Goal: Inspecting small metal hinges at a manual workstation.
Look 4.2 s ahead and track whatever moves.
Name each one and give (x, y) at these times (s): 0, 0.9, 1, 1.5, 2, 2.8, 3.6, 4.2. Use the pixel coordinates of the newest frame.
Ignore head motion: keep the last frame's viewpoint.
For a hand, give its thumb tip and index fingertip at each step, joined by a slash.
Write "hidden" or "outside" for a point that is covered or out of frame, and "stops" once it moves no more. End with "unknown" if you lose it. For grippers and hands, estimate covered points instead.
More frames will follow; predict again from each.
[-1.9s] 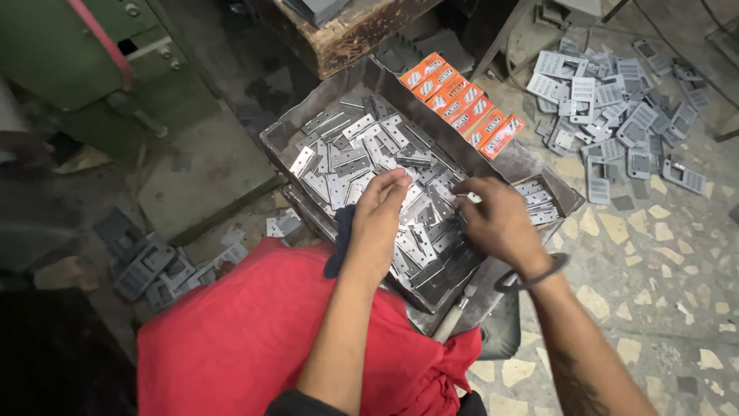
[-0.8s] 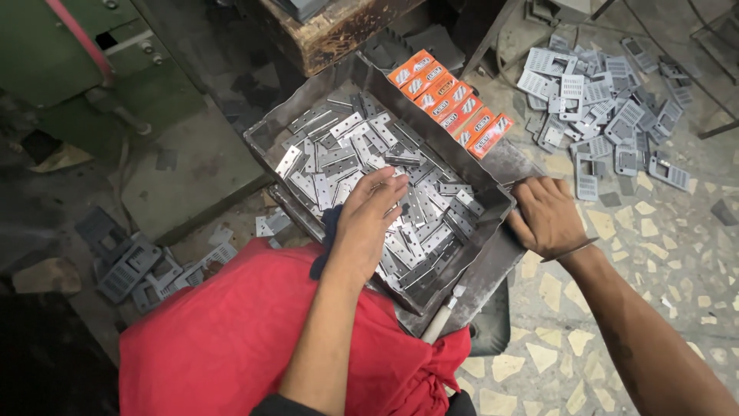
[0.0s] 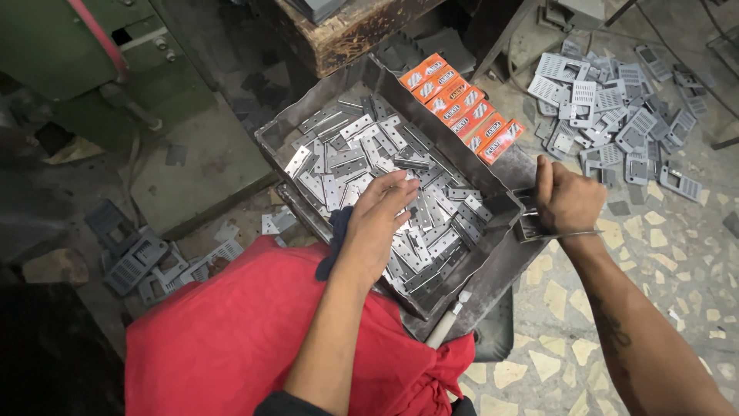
bunch of small steel hinges: hidden (393, 193) (392, 199) (403, 201) (403, 213) (406, 206) (369, 192) (360, 190)
left hand: (397, 187)/(404, 177) (387, 169)/(402, 177) (383, 167)/(400, 170) (408, 192)/(414, 184) (422, 191)/(430, 194) (433, 212)/(435, 206) (381, 200)/(372, 169) (372, 191)/(359, 162)
right hand: (542, 159)/(548, 179) (409, 183)/(388, 183) (416, 183)/(398, 168) (436, 187)/(421, 177) (446, 189)/(438, 186) (443, 198)/(442, 183) (445, 179)/(450, 170) (402, 193)/(398, 173)

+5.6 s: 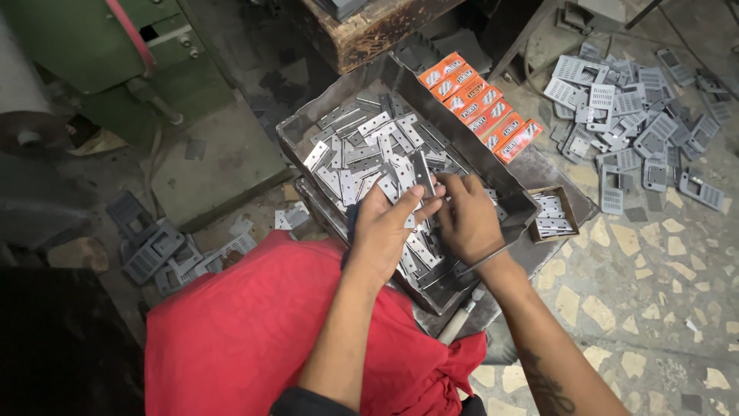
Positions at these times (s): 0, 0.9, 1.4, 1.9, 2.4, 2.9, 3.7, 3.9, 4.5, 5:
bunch of small steel hinges: (400, 185) (405, 193) (411, 200) (410, 193) (404, 198) (421, 202) (422, 201) (414, 206) (392, 214) (415, 201)
small steel hinge: (423, 173) (431, 186) (442, 186) (442, 178) (470, 183) hidden hidden hidden hidden hidden
left hand: (417, 188)/(418, 172) (431, 194)/(430, 181) (427, 191)/(437, 184) (437, 200)/(434, 182) (415, 201)/(418, 180) (439, 201)/(438, 190) (447, 206)/(444, 190) (432, 210)/(438, 198) (403, 212)/(406, 199) (432, 203)/(431, 193)
right hand: (441, 205)/(440, 177) (447, 195)/(450, 171) (452, 180)/(449, 162) (446, 184)/(443, 166) (483, 178)/(482, 159) (466, 183)/(456, 183) (459, 181)/(449, 182) (443, 194)/(436, 192) (460, 185)/(446, 191) (465, 194)/(449, 186)

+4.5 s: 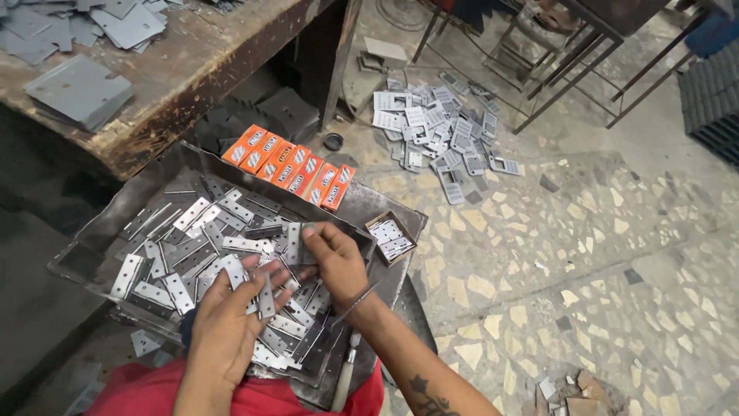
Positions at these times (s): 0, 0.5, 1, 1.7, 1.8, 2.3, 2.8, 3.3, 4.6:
bunch of small steel hinges: (247, 282) (265, 262) (270, 258) (253, 254) (255, 249) (263, 255) (257, 251) (267, 251) (287, 248)
small steel hinge: hidden (291, 261) (299, 242) (307, 236) (309, 234) hidden hidden hidden hidden
left hand: (256, 276)/(260, 261) (280, 259)/(280, 248) (295, 264)/(299, 245) (262, 263)/(259, 235) (264, 256)/(266, 234) (282, 255)/(285, 248) (279, 254)/(281, 243) (282, 253)/(288, 241) (271, 251)/(268, 251)
right hand: (306, 231)/(297, 241) (308, 240)/(294, 237) (306, 242)/(301, 241) (314, 230)/(308, 213) (311, 233)/(307, 208) (300, 237)/(294, 239) (293, 239)/(281, 237) (292, 240)/(281, 242) (301, 222)/(293, 222)

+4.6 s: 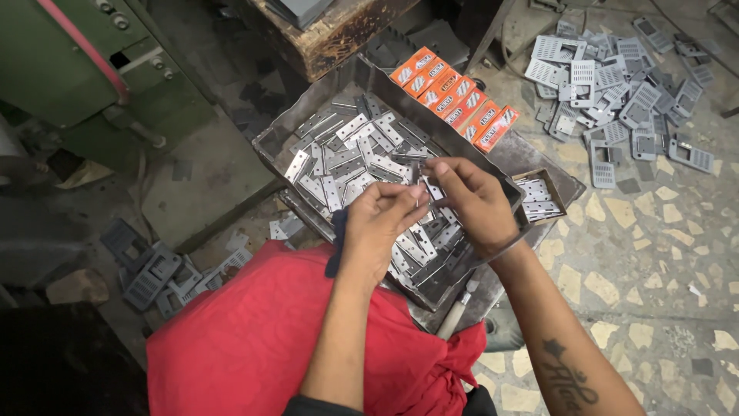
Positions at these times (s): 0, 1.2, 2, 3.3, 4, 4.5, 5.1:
handful of small steel hinges: (537, 198) (537, 198) hidden hidden (391, 201) (400, 195) (397, 197)
left hand: (409, 190)/(403, 190) (399, 184)/(399, 174) (395, 181)/(400, 174) (407, 184)/(407, 176) (391, 184)/(390, 170) (421, 197)/(410, 181) (420, 189)/(421, 179)
right hand: (442, 167)/(430, 167) (534, 162)/(529, 158) (505, 227)/(522, 182) (530, 145)/(534, 162) (412, 180)/(400, 164) (421, 176)/(405, 176) (431, 169)/(418, 165)

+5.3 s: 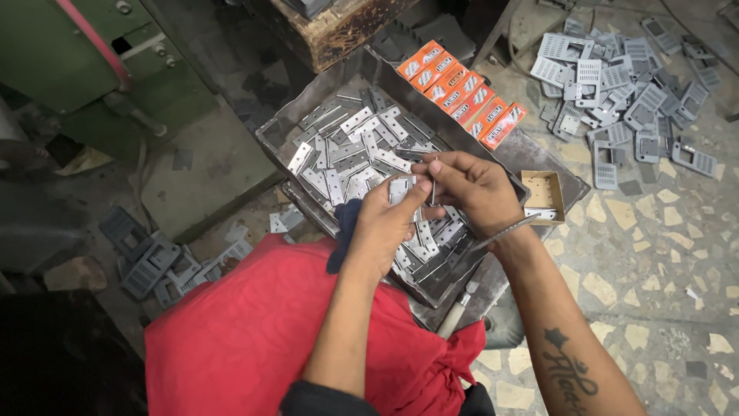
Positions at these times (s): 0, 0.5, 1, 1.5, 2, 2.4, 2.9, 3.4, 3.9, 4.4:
small steel hinge: (432, 187) (430, 185) (432, 189) (459, 169) hidden hidden hidden hidden hidden hidden
small steel hinge: hidden hidden hidden hidden (423, 186) (429, 191) (435, 175) (462, 176) hidden hidden
left hand: (427, 182)/(429, 177) (424, 181)/(427, 175) (428, 189)/(427, 179) (398, 186)/(394, 171) (422, 188)/(419, 175) (420, 184)/(429, 180) (431, 194)/(432, 183) (404, 197)/(405, 178) (419, 194)/(421, 185) (417, 181)/(425, 182)
right hand: (439, 166)/(425, 161) (434, 163)/(422, 160) (433, 169)/(426, 165) (474, 158)/(465, 141) (443, 173)/(428, 172) (437, 175)/(426, 177) (442, 169)/(430, 172) (474, 163)/(467, 161) (446, 175)/(436, 175) (445, 176)/(439, 180)

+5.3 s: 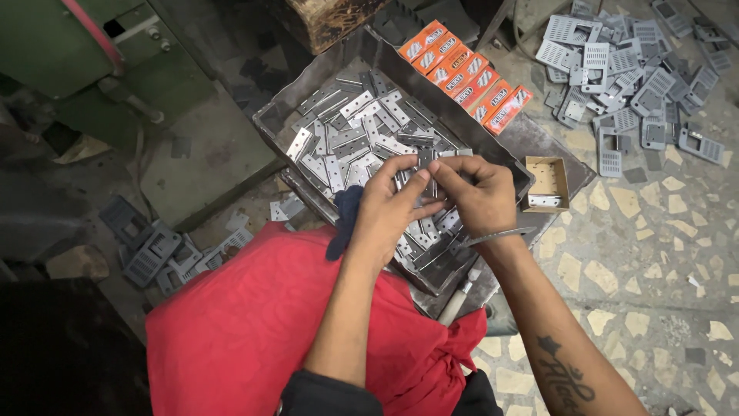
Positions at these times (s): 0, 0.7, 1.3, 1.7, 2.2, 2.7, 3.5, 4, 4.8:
handful of small steel hinges: (410, 180) (415, 183) (420, 191) (425, 192) (420, 193) (416, 189) (418, 170) (409, 169) (407, 170)
small steel hinge: (428, 170) (438, 171) (441, 179) (442, 185) (443, 180) (445, 175) (434, 165) (427, 166) (425, 169)
left hand: (423, 174)/(423, 163) (430, 182)/(432, 159) (431, 186)/(435, 166) (435, 190)/(441, 169) (430, 192)/(425, 165) (427, 177)/(433, 171) (428, 178)/(429, 177) (429, 174)/(421, 171) (425, 173)/(418, 168)
right hand: (436, 168)/(433, 168) (442, 163)/(443, 169) (434, 179)/(446, 172) (442, 173)/(441, 169) (433, 178)/(439, 172) (458, 158)/(448, 168) (443, 179)/(441, 154) (439, 190)/(435, 150) (437, 195)/(445, 173)

